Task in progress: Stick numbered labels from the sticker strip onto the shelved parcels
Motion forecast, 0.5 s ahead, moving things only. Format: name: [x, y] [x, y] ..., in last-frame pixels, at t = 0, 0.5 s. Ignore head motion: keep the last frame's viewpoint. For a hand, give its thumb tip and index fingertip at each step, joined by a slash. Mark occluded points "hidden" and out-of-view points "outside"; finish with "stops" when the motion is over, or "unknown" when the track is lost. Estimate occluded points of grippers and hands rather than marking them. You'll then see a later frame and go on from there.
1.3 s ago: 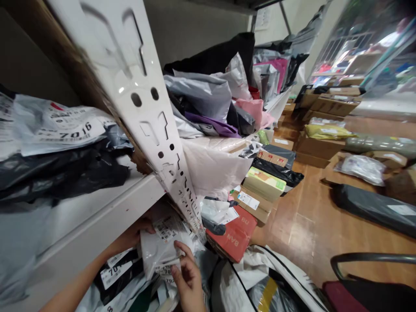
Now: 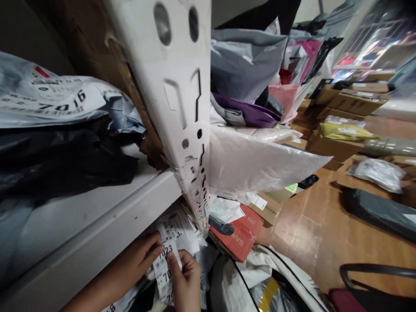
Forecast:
right hand: [171, 252]/[167, 265] [176, 252]/[178, 275]

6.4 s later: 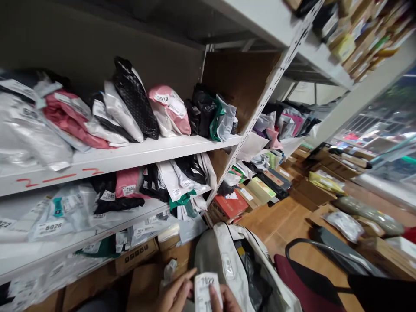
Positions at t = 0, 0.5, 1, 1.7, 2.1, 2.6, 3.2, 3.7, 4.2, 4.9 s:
strip of numbered stickers: hidden [213, 235] [171, 233] [168, 233] [170, 228] [173, 227] [174, 219] [172, 225] [171, 224] [174, 226]
small black parcel: hidden hidden [174, 209] [174, 210] [173, 207] [175, 212] [178, 214] [175, 223] stops

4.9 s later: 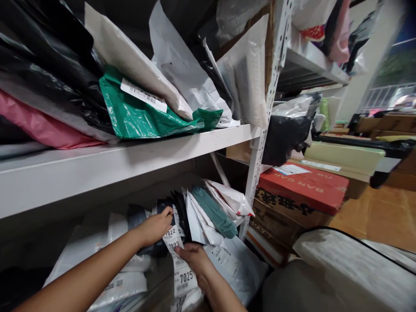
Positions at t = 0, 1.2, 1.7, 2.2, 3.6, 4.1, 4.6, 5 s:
strip of numbered stickers: [182, 270] [190, 267] [185, 269] [183, 269] [196, 277] [192, 273] [200, 276] [214, 290]
left hand: [170, 226]/[172, 226] [179, 231]/[180, 239] [185, 224]/[180, 224] [180, 223]/[181, 224] [187, 231]/[202, 223] [192, 227]/[189, 232] [188, 228]/[191, 229] [188, 227]/[188, 228]
right hand: [173, 249]/[179, 256] [194, 233]/[192, 234] unknown

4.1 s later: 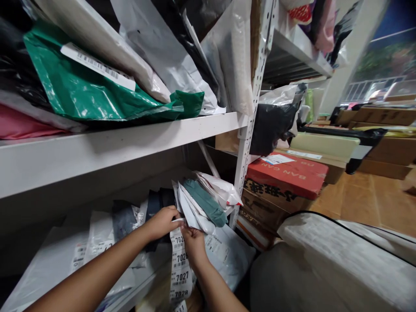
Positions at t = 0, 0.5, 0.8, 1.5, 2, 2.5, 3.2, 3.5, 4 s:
strip of numbered stickers: [181, 264] [189, 266] [201, 278] [204, 262] [194, 263] [194, 261] [201, 258] [200, 269] [213, 269]
white mailer parcel: [187, 211] [187, 211] [187, 211] [175, 197] [172, 200] stops
left hand: [181, 220]/[178, 224] [177, 221]/[181, 222] [177, 220]/[177, 221] [185, 219]/[187, 220] [186, 223]/[184, 221] [182, 218]/[185, 216] [179, 219]/[183, 218] stops
right hand: [179, 222]/[176, 230] [179, 230]/[181, 236] [185, 263]/[187, 261] [197, 224]/[196, 224] unknown

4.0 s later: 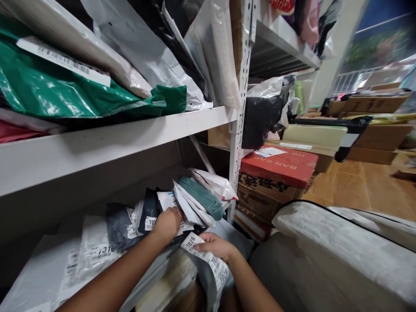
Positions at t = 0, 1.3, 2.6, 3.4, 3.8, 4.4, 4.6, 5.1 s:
strip of numbered stickers: [211, 263] [193, 264] [210, 253] [208, 258] [210, 252] [221, 263] [226, 254] [222, 252]
white mailer parcel: [187, 207] [178, 208] [175, 202] stops
left hand: [176, 218]/[179, 218] [180, 222]/[178, 222] [188, 224]/[195, 211] [194, 216]/[192, 223] [190, 216]/[191, 222] [188, 218]/[191, 215] [195, 224]/[194, 214] [191, 223]/[197, 213]
right hand: [195, 246]/[195, 247] [181, 239]/[182, 245] [202, 222]/[203, 228] [200, 219]/[204, 231] [199, 217]/[211, 230] unknown

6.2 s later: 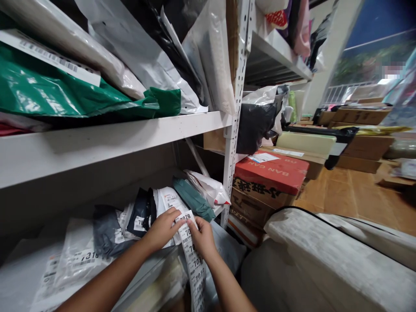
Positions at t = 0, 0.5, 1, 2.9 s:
strip of numbered stickers: [193, 258] [195, 260] [212, 267] [220, 247]
right hand: [186, 220]/[184, 225] [186, 219]/[193, 232] [193, 250]/[205, 254] [210, 222]/[211, 230]

